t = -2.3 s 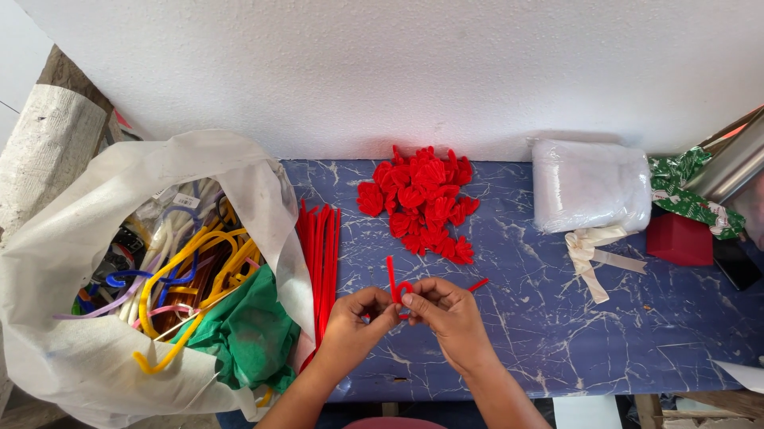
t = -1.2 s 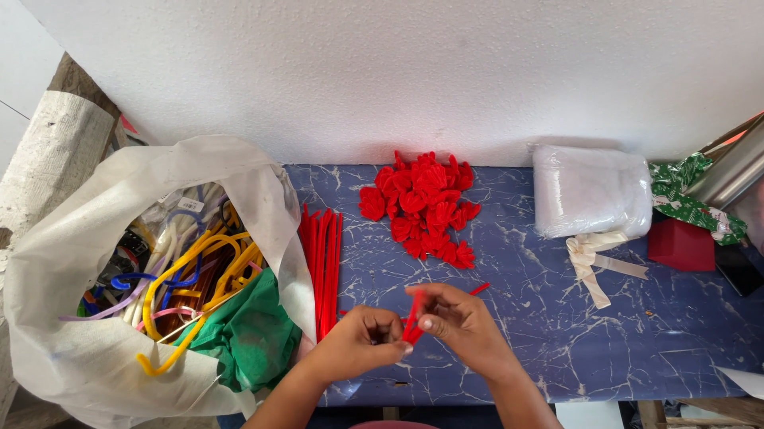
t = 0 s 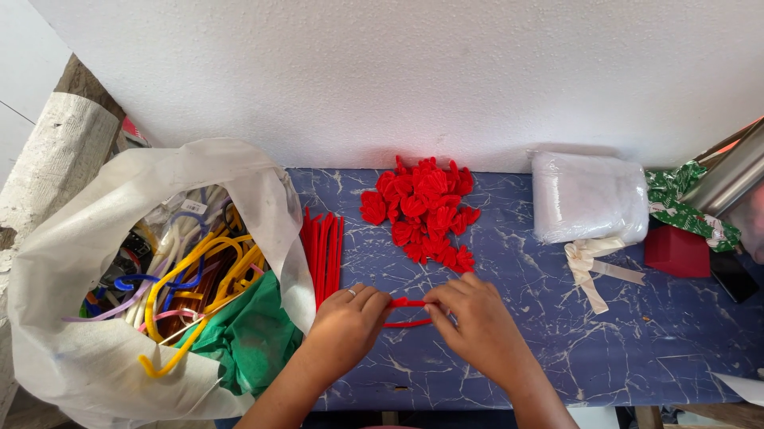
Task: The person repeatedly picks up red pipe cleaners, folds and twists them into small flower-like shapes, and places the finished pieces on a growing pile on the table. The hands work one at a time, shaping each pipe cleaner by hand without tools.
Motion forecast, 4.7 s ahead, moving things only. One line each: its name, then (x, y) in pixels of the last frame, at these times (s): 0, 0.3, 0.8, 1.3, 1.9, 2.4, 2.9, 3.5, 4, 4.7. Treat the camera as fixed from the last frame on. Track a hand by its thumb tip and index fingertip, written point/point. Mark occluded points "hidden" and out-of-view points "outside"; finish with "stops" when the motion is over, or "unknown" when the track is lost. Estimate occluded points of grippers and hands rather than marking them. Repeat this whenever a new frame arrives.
red pipe cleaner: (406, 303) (403, 304) (404, 302) (406, 315) (396, 302) (398, 300) (388, 297) (384, 308) (391, 316) (380, 328)
left hand: (393, 305)/(384, 307) (402, 313)/(397, 324) (405, 312)/(405, 324) (409, 328)/(401, 340) (396, 302)/(398, 317) (395, 310)/(395, 297) (387, 296)/(394, 308) (380, 311)/(388, 324) (394, 320)/(400, 330) (395, 345)/(382, 351)
right hand: (427, 309)/(425, 311) (411, 315)/(414, 317) (413, 311)/(416, 304) (414, 323)/(408, 306) (407, 313)/(402, 302) (407, 308)/(406, 307) (399, 308)/(401, 300) (412, 322)/(405, 311) (411, 312)/(406, 300) (400, 346)/(403, 338)

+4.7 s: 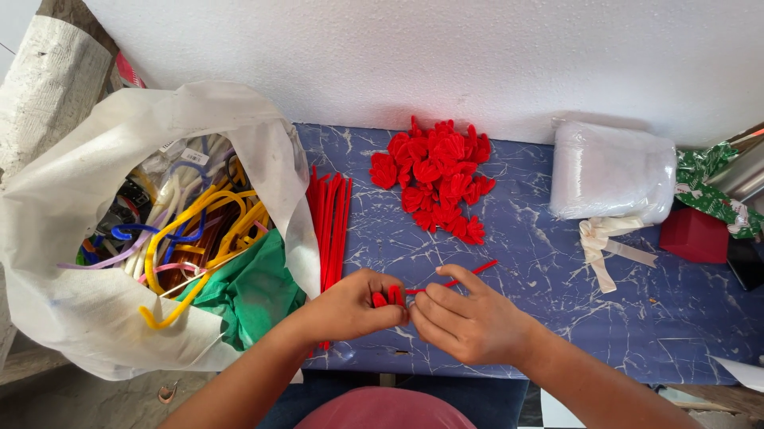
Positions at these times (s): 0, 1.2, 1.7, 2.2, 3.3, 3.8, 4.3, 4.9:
red pipe cleaner: (390, 298) (400, 324) (392, 294) (401, 279) (405, 261) (411, 266) (409, 267) (412, 273)
left hand: (404, 315)/(391, 320) (411, 321)/(403, 323) (401, 309)/(388, 315) (418, 282)/(409, 294) (400, 270)/(392, 285) (406, 283)/(389, 291) (400, 282)/(381, 287) (404, 291)/(388, 298)
right hand: (411, 317)/(415, 309) (425, 320)/(421, 331) (427, 312)/(419, 311) (426, 301)/(419, 310) (421, 278)/(411, 267) (413, 281)/(415, 278) (409, 285)/(406, 297) (409, 290)/(429, 306)

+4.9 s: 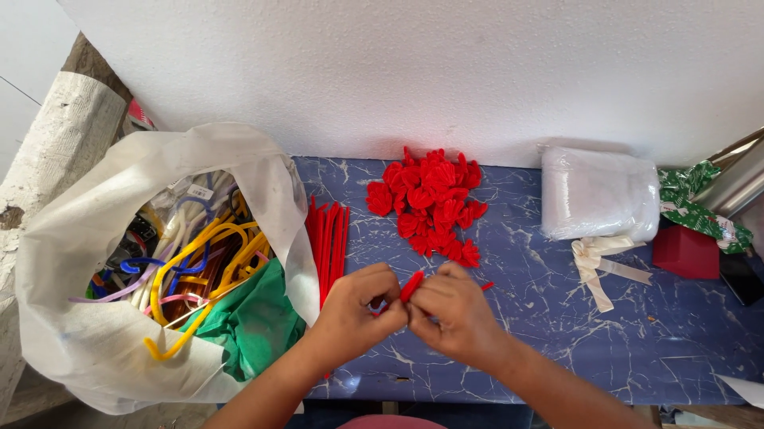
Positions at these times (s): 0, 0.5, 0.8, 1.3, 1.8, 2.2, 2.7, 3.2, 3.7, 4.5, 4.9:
red pipe cleaner: (407, 290) (404, 308) (404, 292) (409, 294) (408, 289) (410, 297) (406, 297) (403, 303) (403, 302) (398, 308) (393, 321)
left hand: (400, 307)/(385, 314) (395, 311)/(378, 314) (414, 301)/(403, 301) (407, 297)/(405, 307) (410, 297)/(403, 308) (411, 302)/(413, 315) (410, 303)/(405, 317) (402, 316)/(394, 318) (402, 312)/(399, 316) (395, 320)/(389, 321) (393, 328)/(393, 326)
right hand: (405, 306)/(425, 321) (415, 308)/(413, 289) (421, 295)/(419, 298) (422, 275)/(425, 253) (418, 305)/(411, 296) (425, 304)/(421, 299) (415, 312)/(414, 301) (408, 312)/(414, 308) (412, 312)/(411, 323) (408, 324)/(406, 342) (414, 320)/(403, 305)

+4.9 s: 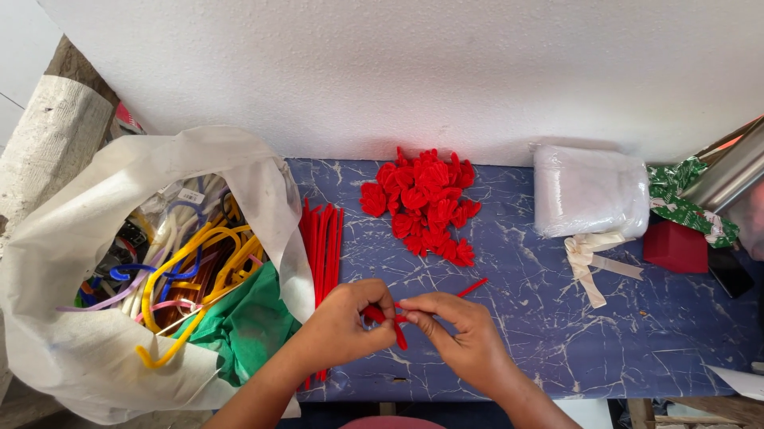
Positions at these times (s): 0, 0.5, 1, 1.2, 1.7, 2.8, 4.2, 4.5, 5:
red pipe cleaner: (389, 319) (390, 321) (394, 325) (417, 343) (394, 325) (391, 276) (400, 304) stops
left hand: (390, 327)/(390, 325) (392, 319)/(390, 325) (406, 331)/(397, 337) (410, 337)/(397, 347) (404, 331)/(390, 334) (384, 281)/(383, 288) (401, 316)/(403, 312) (402, 317)/(403, 315) (401, 308)/(406, 305)
right hand: (411, 318)/(399, 304) (407, 334)/(398, 315) (410, 330)/(413, 336) (416, 335)/(410, 349) (410, 329)/(423, 344) (397, 303)/(390, 306) (403, 310)/(403, 317) (409, 299)/(402, 312) (408, 298)/(402, 310)

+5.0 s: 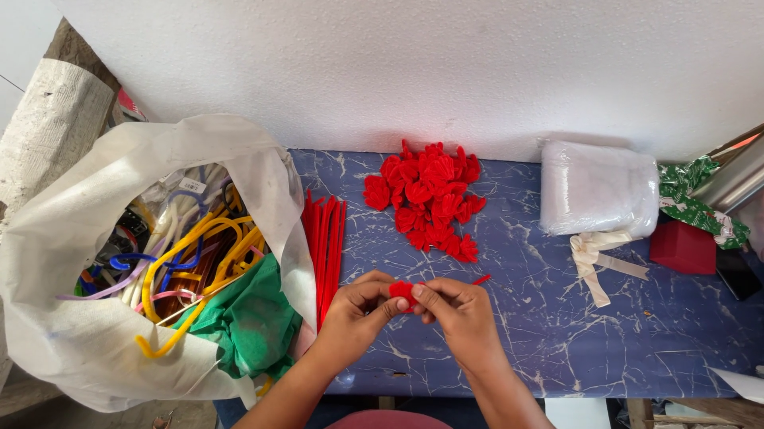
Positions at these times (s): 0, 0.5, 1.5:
left hand: (408, 300)/(412, 296) (411, 301)/(396, 317) (403, 292)/(409, 298)
right hand: (414, 290)/(408, 302) (410, 288)/(406, 299) (420, 287)/(417, 276)

